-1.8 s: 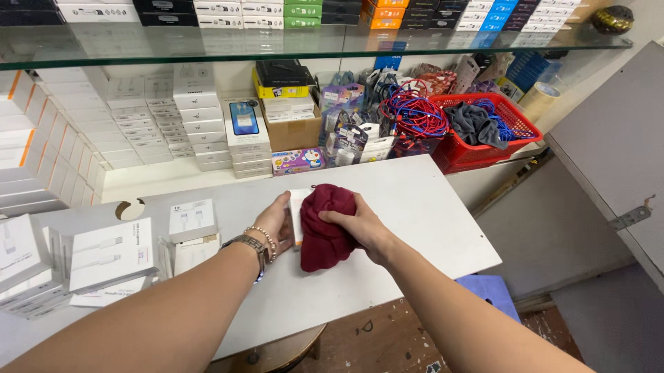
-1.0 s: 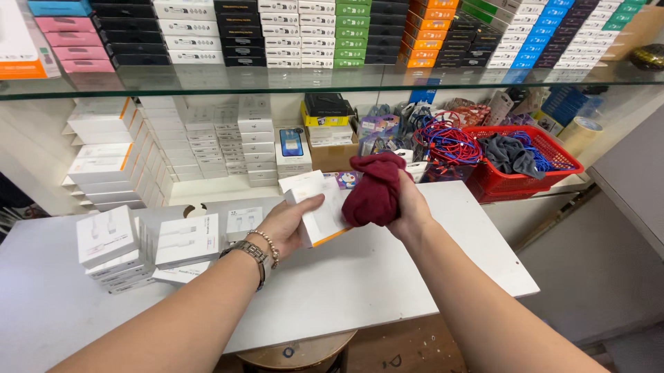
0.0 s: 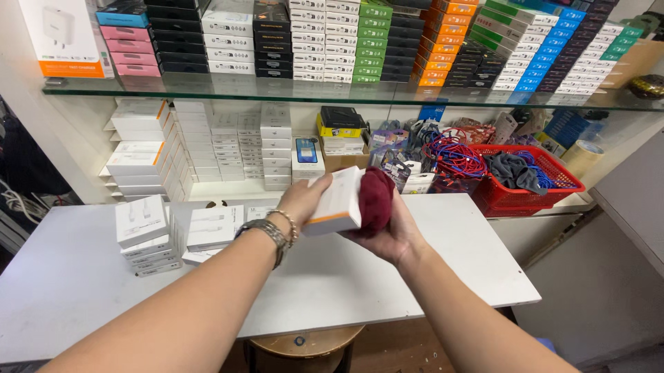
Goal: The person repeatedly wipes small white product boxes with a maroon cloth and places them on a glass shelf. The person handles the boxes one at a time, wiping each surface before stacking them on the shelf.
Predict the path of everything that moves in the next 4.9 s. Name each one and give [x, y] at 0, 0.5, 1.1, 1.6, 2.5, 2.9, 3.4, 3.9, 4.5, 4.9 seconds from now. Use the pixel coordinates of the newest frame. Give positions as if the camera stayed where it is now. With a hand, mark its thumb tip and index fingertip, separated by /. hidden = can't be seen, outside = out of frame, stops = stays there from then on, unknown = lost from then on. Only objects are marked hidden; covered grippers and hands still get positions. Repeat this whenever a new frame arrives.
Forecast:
maroon cloth: [377, 201] [388, 213] [367, 196] [359, 189] [386, 192] [365, 208] [331, 265] stops
white box with orange edge: [335, 202] [352, 188] [338, 195] [341, 225] [332, 192] [324, 198] [284, 181] [186, 152] [140, 146] [145, 145]
left hand: [327, 178]/[322, 189] [347, 170]/[350, 180] [354, 172]/[361, 179] [362, 210]/[354, 203] [301, 180]/[322, 184] [322, 178]/[325, 184] [277, 175]/[259, 174] [168, 153]/[153, 149] [125, 156]/[114, 152] [132, 157]/[122, 150]
right hand: [384, 176]/[351, 183] [383, 183]/[366, 181] [371, 179]/[363, 178] [362, 170]/[353, 170] [387, 172]/[395, 165] [369, 188]/[381, 183] [325, 195]/[328, 207] [208, 157]/[208, 164] [163, 155]/[166, 156] [163, 159]/[173, 152]

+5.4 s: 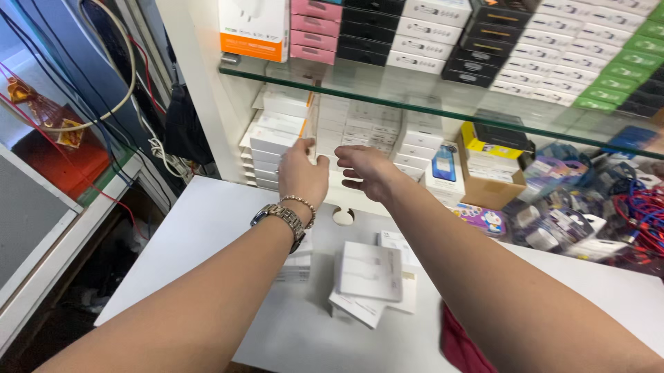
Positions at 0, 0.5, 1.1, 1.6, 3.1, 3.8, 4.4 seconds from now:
maroon cloth: [461, 344] [461, 344] [485, 298] [466, 257] [504, 261] [464, 332] [464, 332]
small white cable box: [371, 271] [371, 271] [387, 267] [465, 284] [490, 236] [425, 220] [356, 173]
left hand: [324, 157]/[310, 141] [459, 231]/[451, 224] [379, 287]/[376, 213] [471, 312]/[441, 223] [469, 217]/[438, 217] [410, 210]/[396, 194] [337, 182]/[334, 187]
right hand: [338, 152]/[337, 153] [460, 240]/[461, 230] [486, 292]/[496, 274] [482, 236]/[446, 229] [559, 254]/[509, 245] [457, 240]/[443, 241] [364, 181]/[366, 181]

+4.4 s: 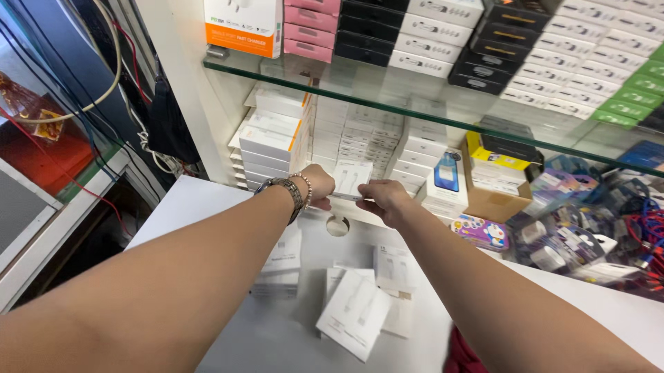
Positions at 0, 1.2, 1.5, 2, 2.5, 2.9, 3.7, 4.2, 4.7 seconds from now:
maroon cloth: [463, 354] [463, 354] [463, 354] [463, 354] [463, 354] [463, 354] [475, 260] [516, 269] [524, 275]
small white cable box: [352, 179] [320, 178] [313, 179] stops
small white cable box: [284, 249] [284, 249] [284, 249] [284, 249] [269, 238] [370, 239] [470, 314] [506, 322] [543, 327]
left hand: [331, 187]/[328, 193] [332, 205]/[335, 205] [329, 191]/[329, 184] [314, 161]/[320, 158] [253, 219]/[247, 225] [353, 190]/[343, 196] [442, 240]/[468, 248] [482, 277]/[482, 257] [534, 309]/[525, 285]
right hand: [360, 188]/[362, 187] [327, 186]/[328, 191] [337, 171]/[337, 174] [337, 165]/[330, 169] [302, 213]/[297, 217] [389, 213]/[370, 212] [519, 260]/[513, 246] [541, 246]/[541, 224] [540, 242]/[510, 238]

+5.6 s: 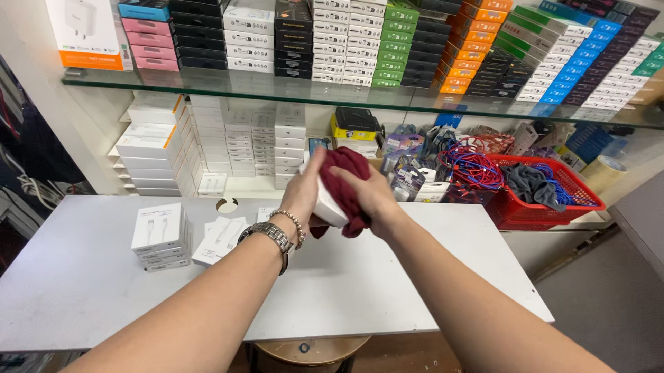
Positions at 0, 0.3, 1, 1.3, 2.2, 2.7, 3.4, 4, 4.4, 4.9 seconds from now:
maroon cloth: [345, 186] [374, 184] [354, 268] [353, 269] [353, 269] [353, 269] [353, 269] [353, 269] [353, 269] [339, 229]
small white cable box: [326, 200] [341, 200] [307, 190] [285, 189] [232, 176] [223, 179] [218, 173] [208, 174] stops
small white cable box: [219, 241] [219, 241] [219, 241] [219, 241] [219, 241] [219, 241] [219, 241] [219, 241] [219, 241] [267, 199]
left hand: [320, 145]/[314, 169] [356, 206]/[344, 188] [293, 182]/[279, 180] [276, 190]/[263, 182] [216, 189]/[220, 190] [228, 192]/[227, 201] [228, 196]/[233, 199] [227, 165]/[233, 173] [257, 223]/[223, 202] [283, 223]/[251, 194]
right hand: [334, 168]/[340, 162] [377, 161]/[360, 170] [344, 244]/[348, 231] [298, 198]/[292, 204] [239, 180]/[239, 181] [236, 187]/[236, 187] [224, 179]/[223, 182] [223, 154]/[219, 160] [278, 206]/[300, 187] [327, 219]/[337, 208]

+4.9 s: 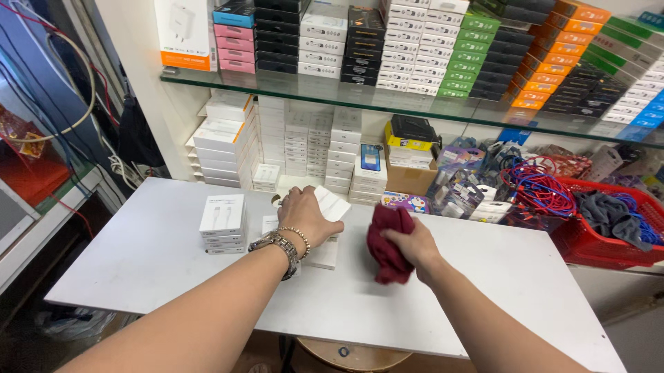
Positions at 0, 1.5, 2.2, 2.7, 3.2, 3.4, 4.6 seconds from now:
maroon cloth: [390, 242] [387, 208] [412, 203] [394, 208] [394, 276] [392, 294] [392, 294]
small white cable box: [329, 205] [364, 206] [383, 197] [357, 193] [347, 196] [337, 190] [281, 166]
left hand: [339, 230]/[310, 198] [365, 180]/[373, 184] [382, 167]/[393, 176] [360, 166]/[374, 175] [339, 187]/[337, 176] [336, 188]/[333, 174] [280, 180]/[274, 183]
right hand: [382, 232]/[391, 221] [383, 186]/[392, 171] [419, 178]/[402, 184] [390, 179]/[387, 177] [378, 255]/[400, 237] [377, 229]/[376, 222] [290, 170]/[292, 168]

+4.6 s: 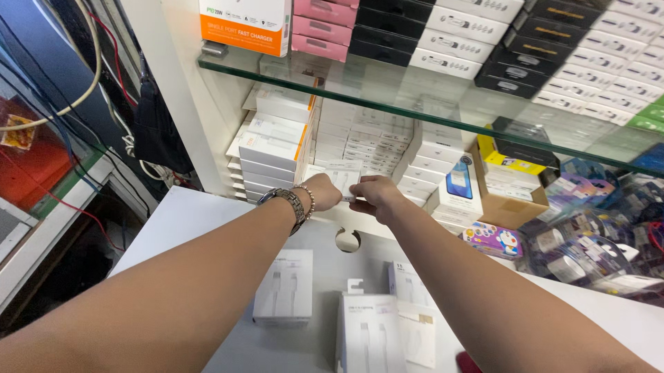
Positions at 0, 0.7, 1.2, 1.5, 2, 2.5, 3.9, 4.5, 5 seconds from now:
maroon cloth: [467, 363] [467, 363] [467, 363] [467, 363] [467, 363] [467, 363] [518, 231] [499, 241] [534, 245]
small white cable box: [340, 181] [324, 174] [318, 172] stops
small white cable box: [371, 332] [371, 332] [371, 332] [371, 332] [371, 332] [375, 322] [577, 316] [504, 271] [508, 265]
left hand: [336, 199]/[327, 198] [331, 203]/[330, 208] [334, 197]/[335, 198] [344, 183]/[351, 183] [381, 224]/[376, 220] [395, 319]/[328, 260] [542, 305]/[535, 269] [462, 224]/[469, 218] [459, 220]/[469, 218]
right hand: [352, 189]/[354, 183] [333, 186]/[334, 184] [332, 173]/[330, 179] [344, 166]/[337, 170] [404, 215]/[390, 213] [447, 322]/[461, 285] [588, 252]/[560, 230] [574, 263]/[572, 232] [641, 264]/[618, 226]

